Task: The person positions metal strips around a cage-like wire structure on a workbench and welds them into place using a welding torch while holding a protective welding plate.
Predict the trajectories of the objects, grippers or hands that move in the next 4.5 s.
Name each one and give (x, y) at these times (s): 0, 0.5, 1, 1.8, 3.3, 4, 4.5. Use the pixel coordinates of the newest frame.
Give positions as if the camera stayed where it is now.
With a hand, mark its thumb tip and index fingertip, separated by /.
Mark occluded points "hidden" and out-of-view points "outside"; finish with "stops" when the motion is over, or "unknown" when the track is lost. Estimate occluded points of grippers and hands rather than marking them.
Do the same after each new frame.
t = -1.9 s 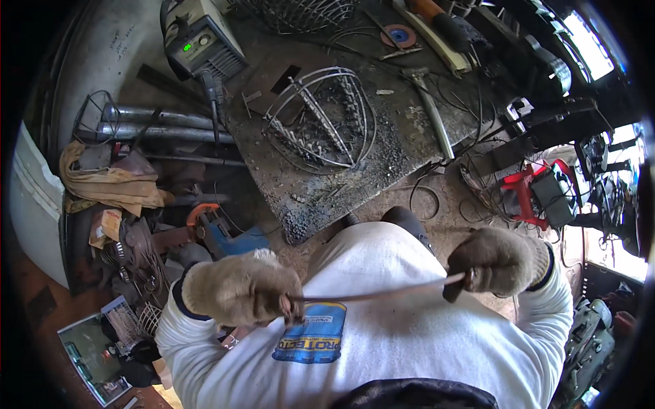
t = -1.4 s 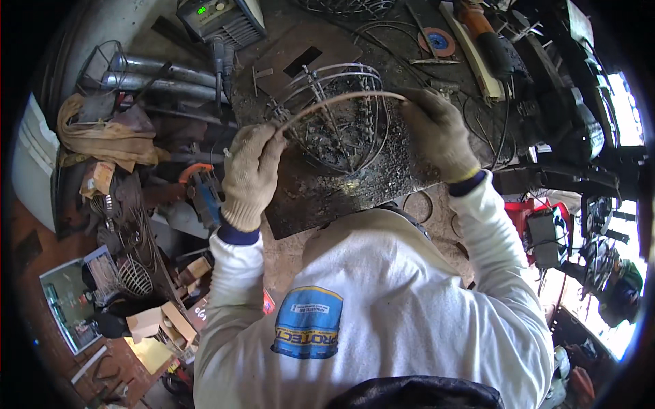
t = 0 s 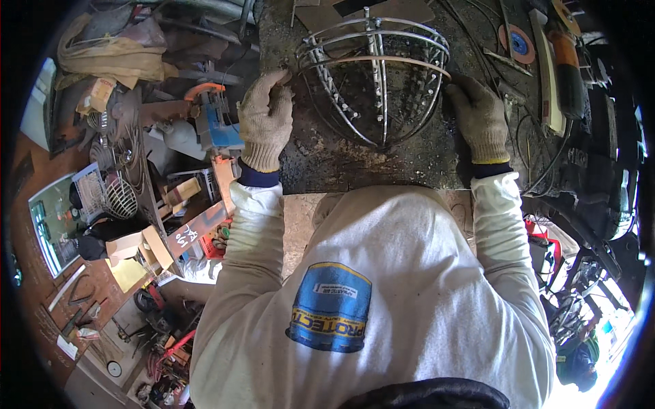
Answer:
curved rusty metal strip: (370, 58) (378, 47) stops
left hand: (283, 88)/(280, 72) (306, 75)/(297, 70) (306, 76)/(297, 71) (258, 91)/(253, 80) (288, 101)/(282, 91) (282, 105)/(277, 95) (284, 81)/(280, 65)
right hand: (453, 88)/(453, 78) (456, 80)/(458, 71) (454, 76)/(457, 69) (524, 96)/(520, 81) (472, 108)/(468, 95) (465, 104)/(460, 96) (474, 94)/(476, 83)

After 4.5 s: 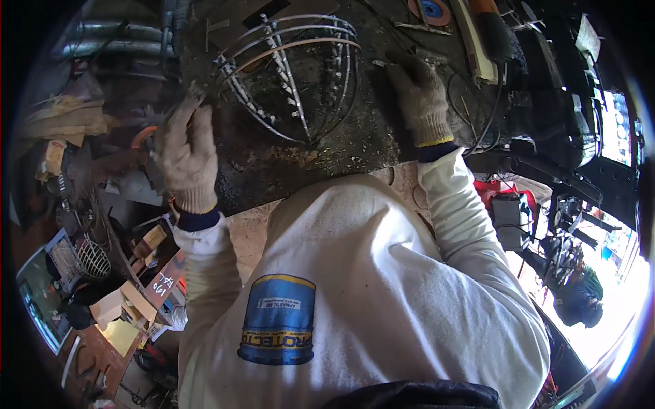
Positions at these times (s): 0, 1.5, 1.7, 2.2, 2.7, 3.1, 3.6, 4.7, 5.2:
left hand: (203, 105)/(196, 92) (227, 102)/(220, 95) (227, 103)/(221, 96) (229, 103)/(224, 97) (231, 101)/(225, 97) (228, 100)/(220, 95) (227, 101)/(219, 96) stops
right hand: (392, 68)/(392, 57) (384, 55)/(385, 46) (382, 52)/(383, 45) (378, 50)/(382, 43) (376, 53)/(378, 46) stops

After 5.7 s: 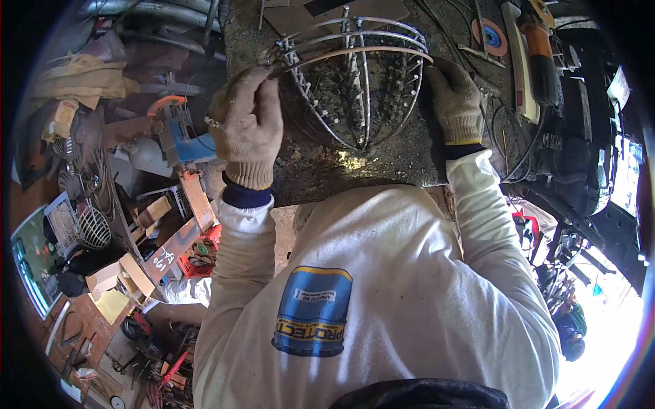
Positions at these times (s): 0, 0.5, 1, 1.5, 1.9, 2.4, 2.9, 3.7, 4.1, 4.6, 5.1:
left hand: (264, 79)/(259, 69) (333, 63)/(345, 42) (328, 61)/(342, 43) (315, 52)/(342, 38) (323, 53)/(341, 44) (324, 57)/(332, 47) (328, 60)/(332, 47) (326, 59)/(330, 46) (327, 61)/(329, 47) (322, 65)/(329, 49) (315, 68)/(315, 52)
right hand: (430, 71)/(430, 64) (426, 72)/(425, 63) (424, 71)/(425, 62) (424, 69)/(427, 60) (424, 69)/(425, 60) (421, 69)/(422, 59) (422, 70)/(426, 63) (424, 75)/(425, 64) (443, 78)/(443, 67) (390, 64)/(386, 47) (389, 62)/(384, 46)

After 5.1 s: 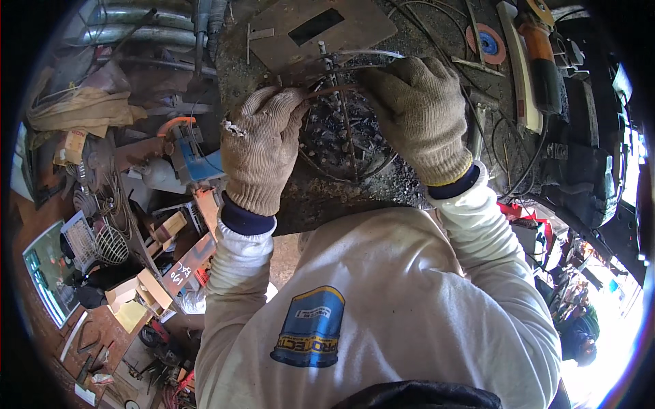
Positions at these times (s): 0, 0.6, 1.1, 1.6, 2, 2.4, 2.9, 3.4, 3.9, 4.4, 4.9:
curved rusty metal strip: (336, 89) (341, 89) (341, 92) (340, 91) (337, 90) (339, 89) (340, 90) (337, 87) (355, 77) (336, 61) (345, 59)
left hand: (300, 106)/(298, 90) (296, 108)/(298, 92) (296, 109)/(297, 95) (296, 108)/(295, 94) (294, 105)/(293, 94) (293, 106)/(294, 94) (293, 108)/(294, 94) (297, 104)/(297, 92) (298, 96)/(299, 83) (277, 88)/(276, 75) (282, 86)/(282, 74)
right hand: (372, 93)/(366, 76) (449, 86)/(454, 67) (470, 111)/(471, 96) (474, 111)/(473, 97) (477, 120)/(479, 106) (472, 118)/(471, 104) (469, 119)/(471, 105) (478, 126)/(478, 112) (502, 164)/(504, 152) (544, 200)/(551, 205) (559, 195)/(559, 201)

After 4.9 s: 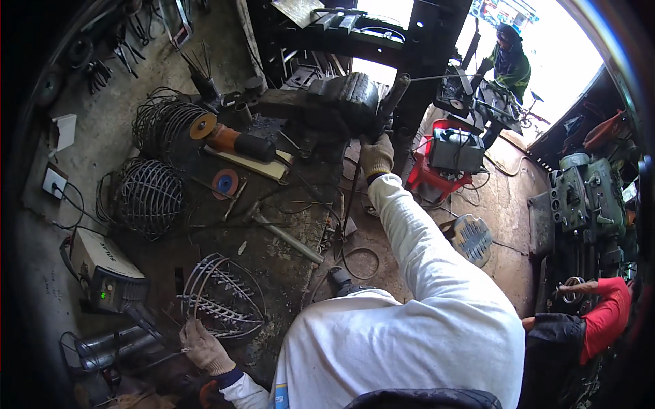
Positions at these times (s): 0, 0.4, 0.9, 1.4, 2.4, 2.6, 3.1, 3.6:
welding electrode holder with rod: (390, 104) (409, 106) (359, 53) (287, 82) (256, 147) (250, 145) (220, 49) (206, 108)
right hand: (362, 135)/(372, 133) (385, 114)/(391, 108) (369, 82)/(365, 71) (320, 101)/(306, 95) (283, 148)/(264, 137) (278, 148)/(259, 131) (239, 66)/(218, 55) (221, 107)/(204, 93)

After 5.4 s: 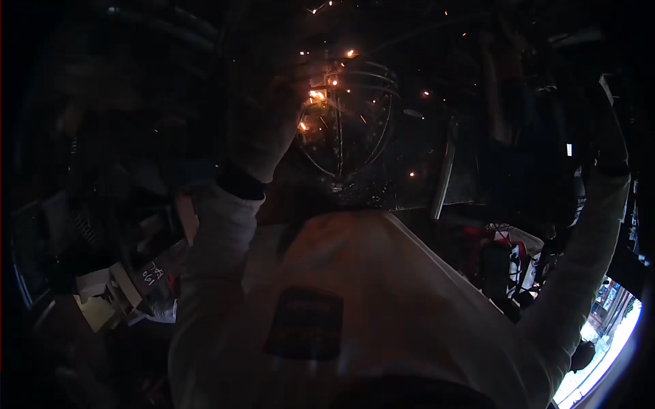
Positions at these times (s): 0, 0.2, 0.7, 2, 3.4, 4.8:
welding electrode holder with rod: hidden (537, 57) (539, 62) (544, 66) (570, 98) (576, 138)
brown welding shield plate with dark window: (321, 40) (321, 40) (321, 40) (321, 40) (321, 39) (332, 19)
left hand: (284, 101)/(293, 85) (298, 100)/(305, 85) (300, 96)/(301, 88) (303, 96)/(306, 86) (267, 48)/(253, 37) outside
right hand: (572, 91)/(570, 76) (565, 87)/(565, 66) (553, 95)/(544, 61) (558, 98)/(550, 66) (579, 134)/(578, 108) (572, 176)/(580, 148)

